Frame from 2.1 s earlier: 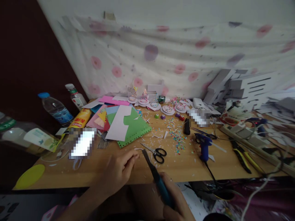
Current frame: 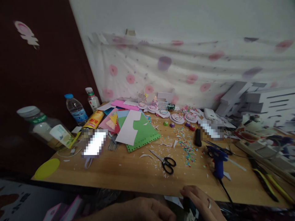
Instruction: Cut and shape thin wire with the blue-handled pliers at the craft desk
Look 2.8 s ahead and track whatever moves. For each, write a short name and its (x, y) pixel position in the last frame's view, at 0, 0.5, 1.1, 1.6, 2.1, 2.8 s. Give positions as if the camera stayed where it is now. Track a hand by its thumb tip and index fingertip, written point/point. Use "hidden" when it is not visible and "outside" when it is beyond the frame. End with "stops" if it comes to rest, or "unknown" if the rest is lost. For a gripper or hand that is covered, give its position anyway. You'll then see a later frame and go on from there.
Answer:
blue-handled pliers: hidden (169, 183) (169, 183) (165, 176) (162, 175) (160, 183)
thin wire: hidden (151, 166) (152, 166) (144, 159) (141, 157) (145, 164)
left hand: outside (150, 169)/(150, 175) (146, 169)/(146, 177) (139, 161)/(138, 163) (137, 157)/(137, 157) (141, 165)/(138, 177)

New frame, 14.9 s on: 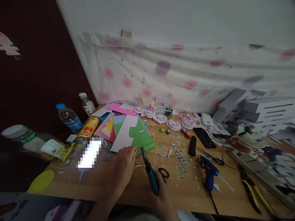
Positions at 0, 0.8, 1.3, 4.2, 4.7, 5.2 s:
blue-handled pliers: (150, 171) (153, 172) (156, 170) hidden hidden (154, 173)
thin wire: (139, 149) (143, 152) (147, 149) (143, 154) stops
left hand: (136, 149)/(138, 147) (140, 152)/(140, 154) (144, 149)/(145, 152) (140, 154)/(142, 158) (140, 154)/(140, 162) (139, 156)/(142, 152)
right hand: (148, 187)/(147, 168) (150, 186)/(151, 173) (153, 184)/(154, 174) unknown

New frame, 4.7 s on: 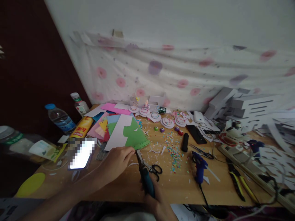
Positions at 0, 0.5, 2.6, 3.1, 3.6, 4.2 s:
blue-handled pliers: hidden (147, 170) (151, 168) (151, 170) (150, 171) (153, 164)
left hand: (133, 151)/(133, 159) (131, 153)/(135, 150) (88, 139)/(85, 142) (98, 140)/(93, 142) (97, 142)/(92, 143) (119, 151)/(121, 149)

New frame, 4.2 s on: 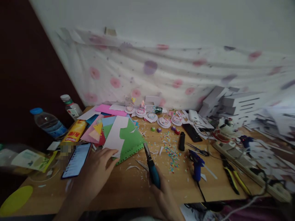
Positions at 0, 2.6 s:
blue-handled pliers: (152, 166) (177, 193)
left hand: (116, 157)/(117, 153) (161, 165)/(168, 163)
right hand: (151, 185)/(150, 166) (170, 206)/(177, 186)

